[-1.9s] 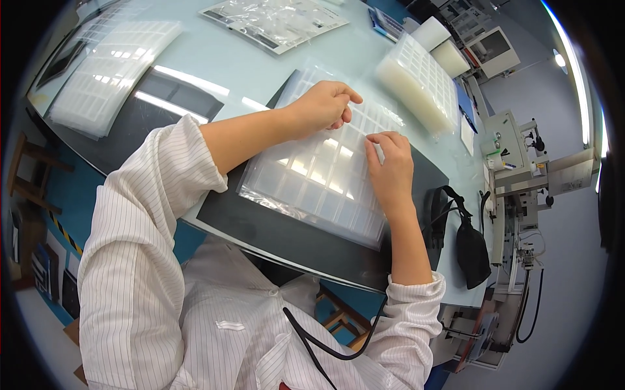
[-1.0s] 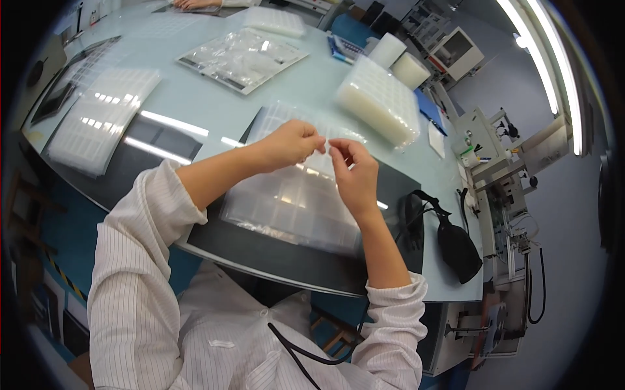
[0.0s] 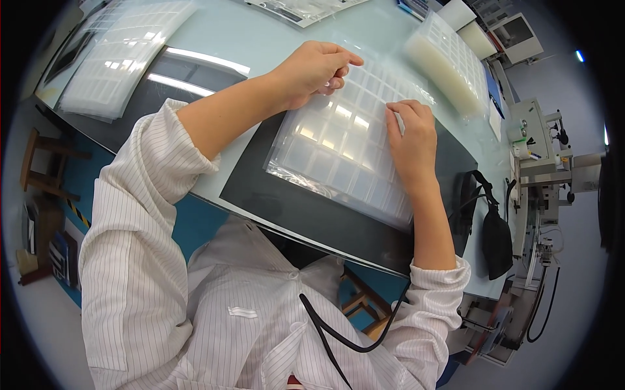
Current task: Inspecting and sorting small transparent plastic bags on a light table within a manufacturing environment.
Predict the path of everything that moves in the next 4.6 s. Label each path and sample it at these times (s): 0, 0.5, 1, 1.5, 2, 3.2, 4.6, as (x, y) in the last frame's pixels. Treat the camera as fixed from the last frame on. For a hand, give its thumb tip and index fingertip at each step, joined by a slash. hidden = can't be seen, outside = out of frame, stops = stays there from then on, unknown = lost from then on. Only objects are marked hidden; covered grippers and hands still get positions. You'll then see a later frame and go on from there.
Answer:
bunch of small clear plastic pieces: (326, 87) (325, 84) (324, 81) (321, 75) (319, 69) (319, 66) (306, 77)
left hand: (353, 60)/(357, 68) (385, 71)/(370, 87) (352, 41)/(340, 62) (381, 74)/(360, 87) (343, 42)/(333, 49) (341, 46)/(342, 56) (338, 62)/(330, 55)
right hand: (392, 113)/(394, 108) (379, 90)/(377, 89) (377, 101)/(379, 98) (376, 94)/(376, 87) (360, 93)/(363, 88) (350, 78)/(352, 72) (346, 86)/(347, 77)

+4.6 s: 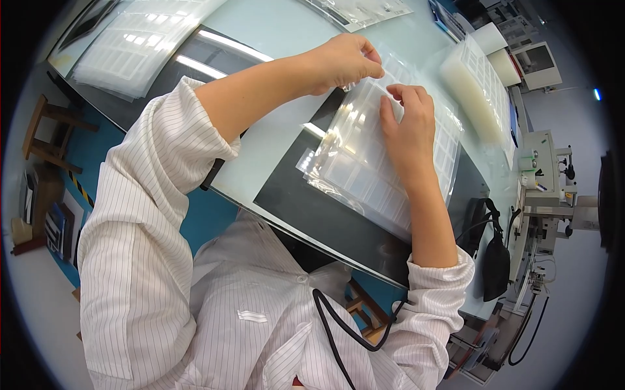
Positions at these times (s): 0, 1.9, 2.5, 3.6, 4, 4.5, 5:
bunch of small clear plastic pieces: (350, 85) (353, 85) (352, 87) (368, 95) (382, 99) (383, 102) (401, 112)
left hand: (386, 76)/(377, 67) (386, 71)/(381, 79) (391, 70)/(379, 81) (405, 98)/(394, 99) (420, 114)/(401, 117) (405, 115)/(404, 115) (423, 133)/(413, 129)
right hand: (388, 101)/(390, 92) (374, 119)/(378, 114) (381, 117)/(385, 109) (397, 127)/(401, 123) (411, 138)/(414, 134) (409, 144)/(412, 138) (425, 152)/(426, 147)

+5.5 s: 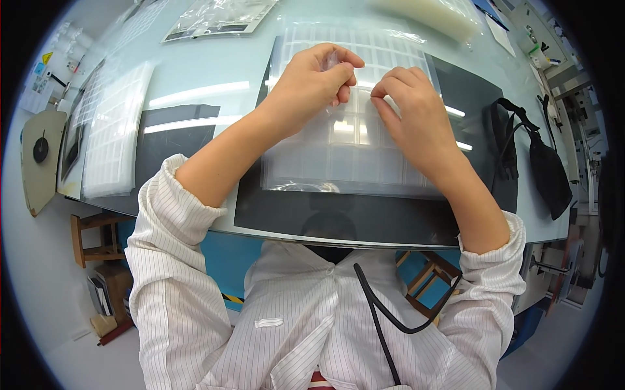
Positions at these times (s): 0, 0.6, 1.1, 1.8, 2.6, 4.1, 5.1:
bunch of small clear plastic pieces: (331, 64) (345, 69) (358, 65) (364, 69) (359, 67) (381, 75) (387, 86)
left hand: (351, 71)/(359, 69) (381, 77)/(367, 84) (382, 74)/(386, 75) (399, 77)/(397, 82) (387, 72)/(387, 77) (415, 87)/(417, 91) (412, 101)/(418, 107)
right hand: (381, 100)/(381, 94) (398, 97)/(397, 90) (398, 103)/(399, 95) (408, 96)/(411, 89) (421, 105)/(421, 100) (438, 108)/(439, 102) (439, 139)/(441, 130)

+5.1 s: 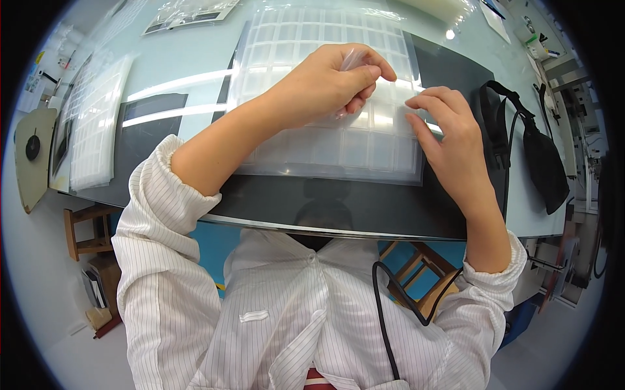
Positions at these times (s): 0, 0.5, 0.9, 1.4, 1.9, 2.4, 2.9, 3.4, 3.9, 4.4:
bunch of small clear plastic pieces: (352, 62) (356, 66) (357, 80) (354, 79) (362, 94) (329, 66) (359, 97) (322, 59) (320, 54) (321, 53)
left hand: (380, 76)/(389, 83) (395, 80)/(394, 88) (399, 95)/(391, 113) (387, 93)/(386, 109) (405, 121)/(393, 131) (356, 77)/(364, 87) (391, 132)/(380, 116) (358, 71)/(361, 79) (360, 64)/(356, 79) (368, 75)/(362, 84)
right hand: (415, 118)/(417, 108) (413, 118)/(419, 110) (421, 150)/(421, 137) (414, 153)/(416, 143) (415, 127)/(413, 120) (399, 148)/(398, 139) (401, 138)/(403, 131) (394, 112)/(392, 104) (395, 110)/(394, 101) (382, 94)/(378, 84)

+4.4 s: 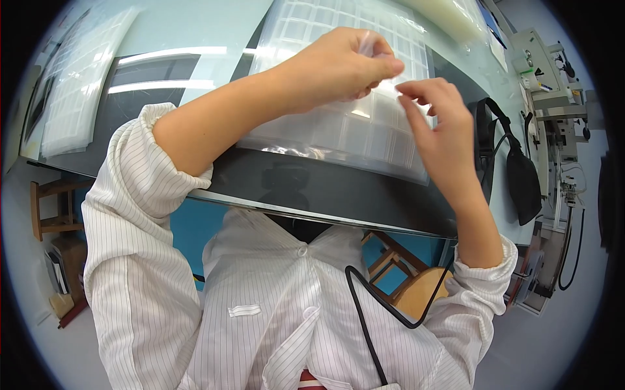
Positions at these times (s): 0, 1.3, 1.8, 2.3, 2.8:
bunch of small clear plastic pieces: (367, 46) (362, 42) (373, 52) (354, 35) (357, 35)
left hand: (411, 79)/(395, 85) (384, 66)/(387, 71) (407, 77)/(390, 75) (385, 54)/(384, 56) (376, 61)/(385, 58)
right hand: (409, 98)/(407, 88) (392, 109)/(393, 97) (398, 99)/(400, 90) (393, 142)/(394, 131) (392, 141)/(393, 132)

